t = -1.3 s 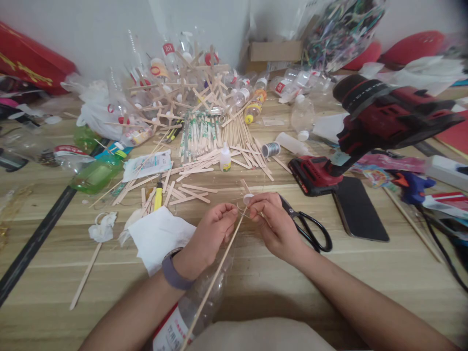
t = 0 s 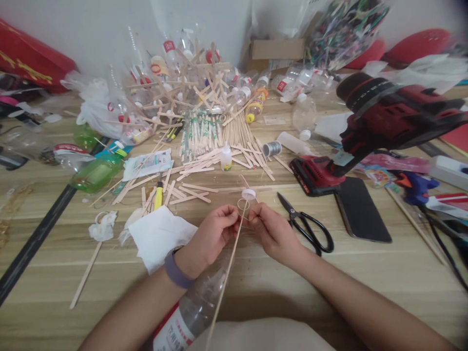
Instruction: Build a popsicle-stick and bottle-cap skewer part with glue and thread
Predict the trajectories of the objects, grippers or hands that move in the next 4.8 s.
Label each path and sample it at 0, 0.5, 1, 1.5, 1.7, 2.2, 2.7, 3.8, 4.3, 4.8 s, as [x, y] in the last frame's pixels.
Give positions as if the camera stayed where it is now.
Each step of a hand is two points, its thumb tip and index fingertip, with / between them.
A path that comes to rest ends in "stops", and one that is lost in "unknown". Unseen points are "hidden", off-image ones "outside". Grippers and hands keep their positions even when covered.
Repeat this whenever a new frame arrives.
wooden skewer with white bottle cap: [233, 255] [225, 255] [225, 254] [228, 255] [234, 255] [235, 253] [237, 250] [230, 194] [231, 222] [235, 224]
thin strand of thread: hidden hidden hidden hidden hidden hidden hidden [263, 236] [253, 235] [276, 240]
left hand: [246, 213]/[237, 218] [245, 211]/[236, 216] [244, 204]/[242, 217] [243, 216]/[242, 220] [245, 218]/[244, 222] [242, 214]/[242, 220] [251, 211]/[238, 221] [214, 162]/[210, 173] [221, 162]/[218, 178] [261, 196]/[253, 206]
right hand: [252, 216]/[253, 226] [249, 218]/[251, 227] [251, 213]/[251, 221] [253, 211]/[252, 218] [252, 210]/[252, 218] [250, 213]/[253, 224] [250, 211]/[249, 216] [258, 228]/[281, 237] [260, 240]/[266, 247] [254, 200]/[247, 202]

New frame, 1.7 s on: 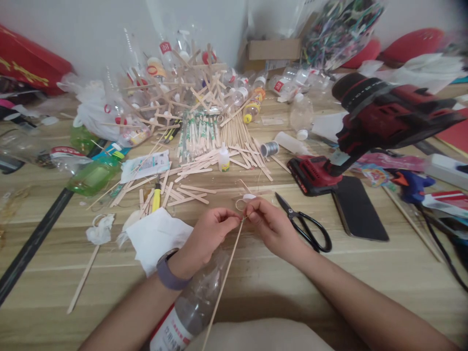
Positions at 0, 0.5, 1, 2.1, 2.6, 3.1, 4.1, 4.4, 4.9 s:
wooden skewer with white bottle cap: [232, 256] [233, 254] [235, 251] [227, 196] [228, 224] [233, 226] [233, 220] stops
thin strand of thread: hidden hidden hidden [261, 237] [251, 235] [274, 240] stops
left hand: [242, 219]/[242, 223] [240, 215]/[240, 221] [249, 213]/[236, 222] [210, 163]/[207, 174] [218, 164]/[215, 179] [258, 196]/[250, 207] [253, 197]/[250, 205] stops
right hand: [249, 211]/[250, 219] [248, 214]/[250, 225] [247, 212]/[247, 217] [255, 229]/[279, 238] [258, 241]/[264, 248] [251, 201]/[244, 203] [252, 197]/[254, 208] stops

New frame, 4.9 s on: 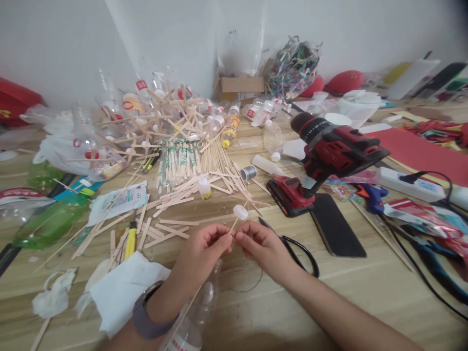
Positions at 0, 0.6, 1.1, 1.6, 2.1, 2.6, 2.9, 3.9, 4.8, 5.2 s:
wooden skewer with white bottle cap: [216, 258] [218, 259] [217, 260] [217, 260] [222, 256] [221, 259] [219, 267] [223, 263] [243, 237] [241, 239]
left hand: [233, 233]/[234, 242] [233, 234]/[238, 241] [234, 233]/[233, 239] [232, 232]/[233, 246] [232, 234]/[231, 255] [234, 234]/[235, 257] [239, 237]/[236, 259] [234, 235]/[241, 232] [233, 248]/[241, 249] [233, 249]/[239, 251]
right hand: [234, 232]/[238, 243] [236, 233]/[240, 244] [233, 235]/[239, 247] [233, 233]/[239, 246] [234, 234]/[239, 244] [233, 236]/[237, 248] [236, 237]/[237, 248] [249, 227]/[252, 236] [238, 241]/[241, 251] [235, 241]/[240, 252]

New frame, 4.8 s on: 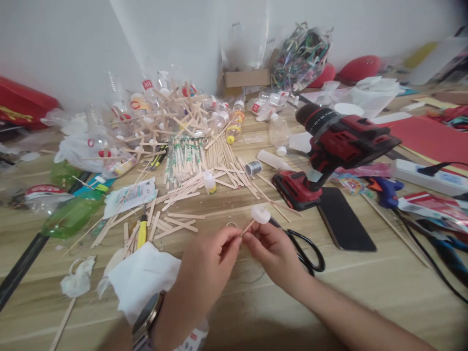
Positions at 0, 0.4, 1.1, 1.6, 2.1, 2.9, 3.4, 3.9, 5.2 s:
wooden skewer with white bottle cap: [246, 229] [245, 231] [220, 248] [213, 255] [211, 265] [211, 278] [210, 281] [214, 280] [200, 262]
left hand: [237, 238]/[245, 241] [237, 239]/[243, 242] [236, 229]/[233, 232] [235, 231]/[230, 231] [233, 234]/[229, 234] [234, 244]/[232, 240] [236, 243]/[235, 247] [240, 242]/[232, 255] [207, 219]/[206, 225]
right hand: [242, 232]/[245, 243] [238, 232]/[244, 242] [234, 231]/[237, 225] [246, 206]/[237, 221] [240, 217]/[241, 232] [236, 235]/[235, 241] [236, 238]/[233, 246] [241, 249]/[229, 248] unknown

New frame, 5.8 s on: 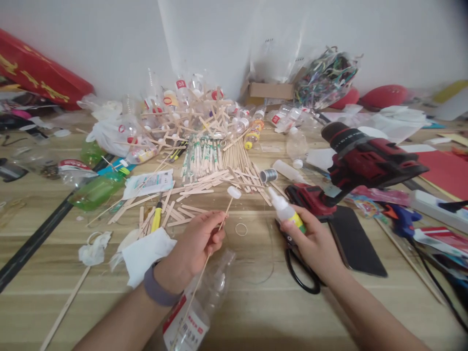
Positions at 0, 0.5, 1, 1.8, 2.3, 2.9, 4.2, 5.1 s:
wooden skewer with white bottle cap: [210, 253] [228, 274] [229, 273] [229, 277] [229, 282] [230, 282] [230, 281] [228, 276]
glue bottle with yellow-green label: [288, 214] [297, 241] [276, 246] [274, 252] [267, 249] [273, 247] [270, 251] [300, 245]
thin strand of thread: [271, 272] [272, 274] [261, 277] [255, 281] [253, 282] [255, 281] [254, 282] [268, 273]
left hand: [231, 212]/[225, 222] [252, 236]/[242, 247] [250, 236]/[244, 249] [251, 238]/[245, 251] [253, 239]/[244, 253] [257, 241]/[248, 255] [252, 244]/[244, 256] [247, 240]/[240, 246]
right hand: [281, 218]/[282, 210] [300, 247]/[294, 231] [277, 258]/[272, 243] [251, 250]/[260, 249] [251, 244]/[257, 246] [252, 245]/[259, 246] [250, 248]/[256, 248] [304, 249]/[302, 234]

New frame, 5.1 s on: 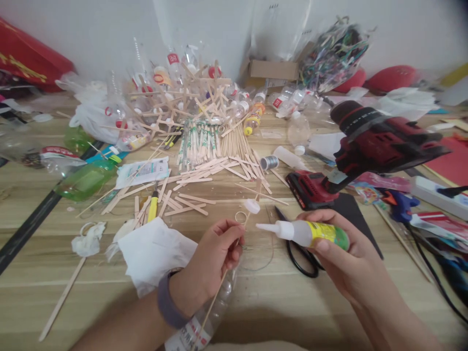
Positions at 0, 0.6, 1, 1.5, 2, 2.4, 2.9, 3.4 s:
glue bottle with yellow-green label: [309, 234] [299, 227] [298, 230] [297, 233] [297, 236] [295, 238] [275, 231] [272, 221]
thin strand of thread: [270, 261] [268, 260] [268, 260] [269, 260] [269, 260] [270, 261] [262, 268] [263, 265]
right hand: [309, 237]/[306, 221] [291, 230]/[295, 217] [288, 234]/[294, 222] [288, 237]/[295, 223] [286, 240]/[293, 225] [286, 239]/[292, 228] [262, 238]/[263, 218] [256, 234]/[258, 212]

